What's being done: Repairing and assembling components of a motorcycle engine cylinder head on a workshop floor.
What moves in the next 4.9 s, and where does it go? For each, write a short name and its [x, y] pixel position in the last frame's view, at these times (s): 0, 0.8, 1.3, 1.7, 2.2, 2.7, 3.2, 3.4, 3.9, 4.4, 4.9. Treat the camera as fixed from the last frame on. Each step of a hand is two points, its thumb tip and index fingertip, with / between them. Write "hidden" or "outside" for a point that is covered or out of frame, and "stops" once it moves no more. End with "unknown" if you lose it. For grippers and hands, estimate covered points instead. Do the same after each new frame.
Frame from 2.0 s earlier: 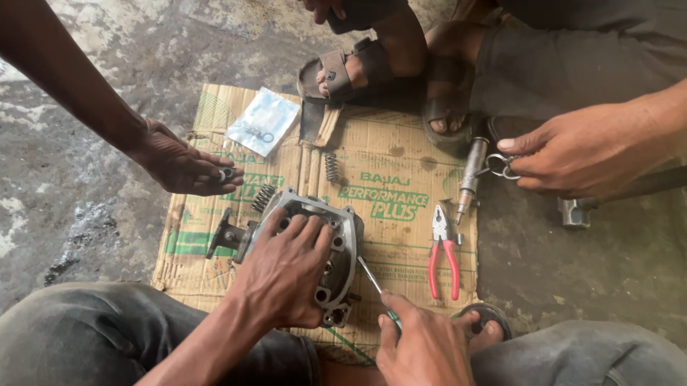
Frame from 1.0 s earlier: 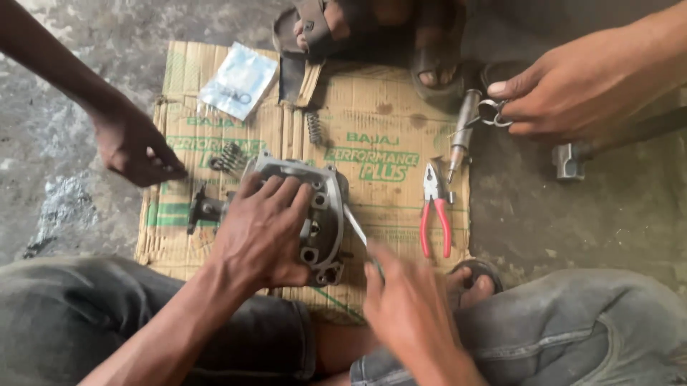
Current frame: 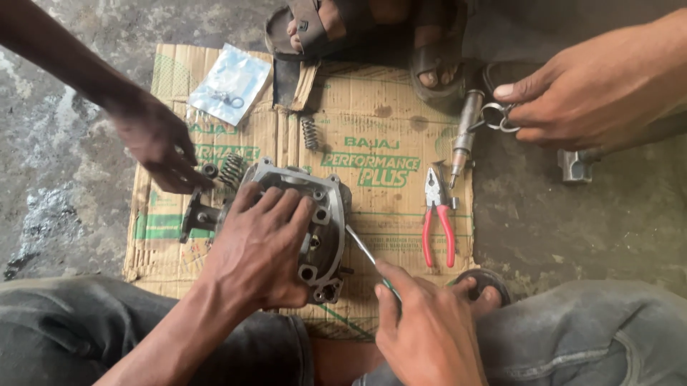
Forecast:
green-handled screwdriver: [382, 276] [370, 262] [366, 224] [361, 220] [367, 254] [360, 228] [354, 255] [369, 272] [365, 253] [358, 236] [360, 244]
left hand: [302, 286]/[301, 202] [307, 282]/[298, 191] [308, 277]/[299, 185] [301, 281]/[297, 188] [293, 282]/[298, 194] [299, 286]/[300, 195] [301, 284]/[300, 196] [301, 288]/[302, 193] [306, 287]/[301, 196] [313, 279]/[302, 189] [303, 286]/[303, 198]
right hand: [385, 292]/[384, 262] [375, 262]/[371, 228] [365, 248]/[366, 218] [358, 246]/[358, 219] [359, 247]/[361, 215] [361, 250]/[362, 217] [355, 279]/[356, 247] [372, 292]/[373, 258] [358, 284]/[365, 252] [354, 255]/[359, 228] [354, 258]/[364, 224]

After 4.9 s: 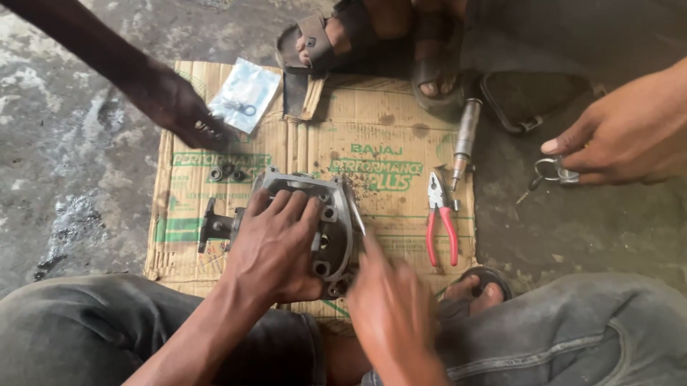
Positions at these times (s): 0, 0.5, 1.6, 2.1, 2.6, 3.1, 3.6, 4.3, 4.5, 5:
green-handled screwdriver: [367, 242] [367, 236] [386, 240] [369, 228] [369, 249] [366, 245] [371, 252] [391, 244] [387, 240] [383, 227]
right hand: [362, 255]/[370, 223] [363, 259]/[367, 228] [382, 238]/[375, 226] [367, 250]/[371, 224] [367, 273]/[370, 238] [365, 266]/[370, 233] [367, 271]/[372, 240] [390, 256]/[391, 225] [384, 247]/[388, 231] [375, 237]/[378, 225]

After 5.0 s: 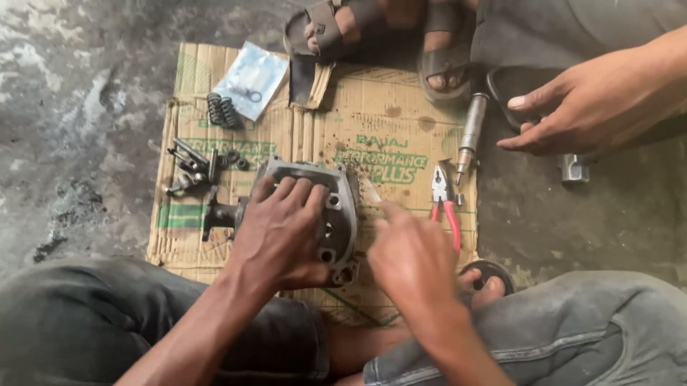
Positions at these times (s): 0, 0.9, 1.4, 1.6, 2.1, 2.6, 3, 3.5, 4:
green-handled screwdriver: [388, 217] [407, 243] [393, 252] [394, 271] [403, 250] [396, 253] [380, 226] [378, 231] [374, 228]
right hand: [380, 226]/[382, 215] [403, 257]/[402, 237] [390, 263]/[390, 242] [397, 286]/[395, 257] [404, 261]/[401, 237] [402, 261]/[394, 238] [382, 242]/[377, 219] [375, 236]/[375, 225] [373, 232]/[375, 214]

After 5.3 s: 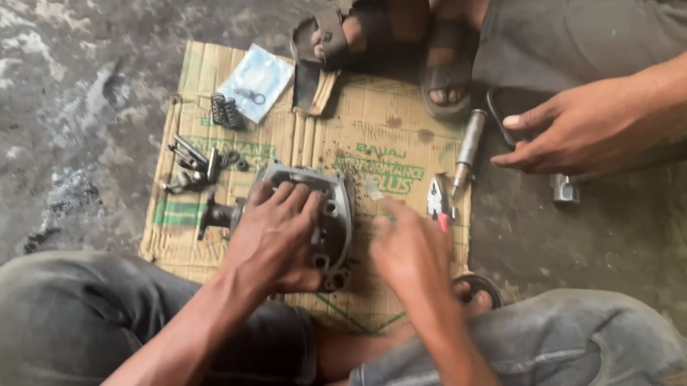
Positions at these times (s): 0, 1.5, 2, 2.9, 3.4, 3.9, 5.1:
green-handled screwdriver: [385, 209] [400, 208] [386, 198] [392, 220] [395, 227] [398, 227] [402, 239]
right hand: [380, 229]/[386, 224] [396, 209]/[406, 220] [383, 202]/[406, 220] [387, 217]/[401, 232] [390, 229]/[400, 226] [398, 235]/[399, 231] [401, 236]/[408, 244]

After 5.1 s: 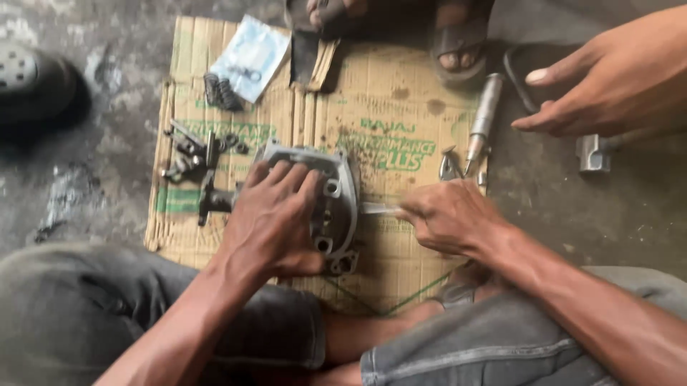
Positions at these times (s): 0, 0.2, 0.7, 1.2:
green-handled screwdriver: [406, 211] [427, 172] [460, 163] [460, 163]
right hand: [405, 208]/[413, 217] [422, 175]/[423, 175] [357, 155]/[358, 143] [349, 115]/[339, 86]

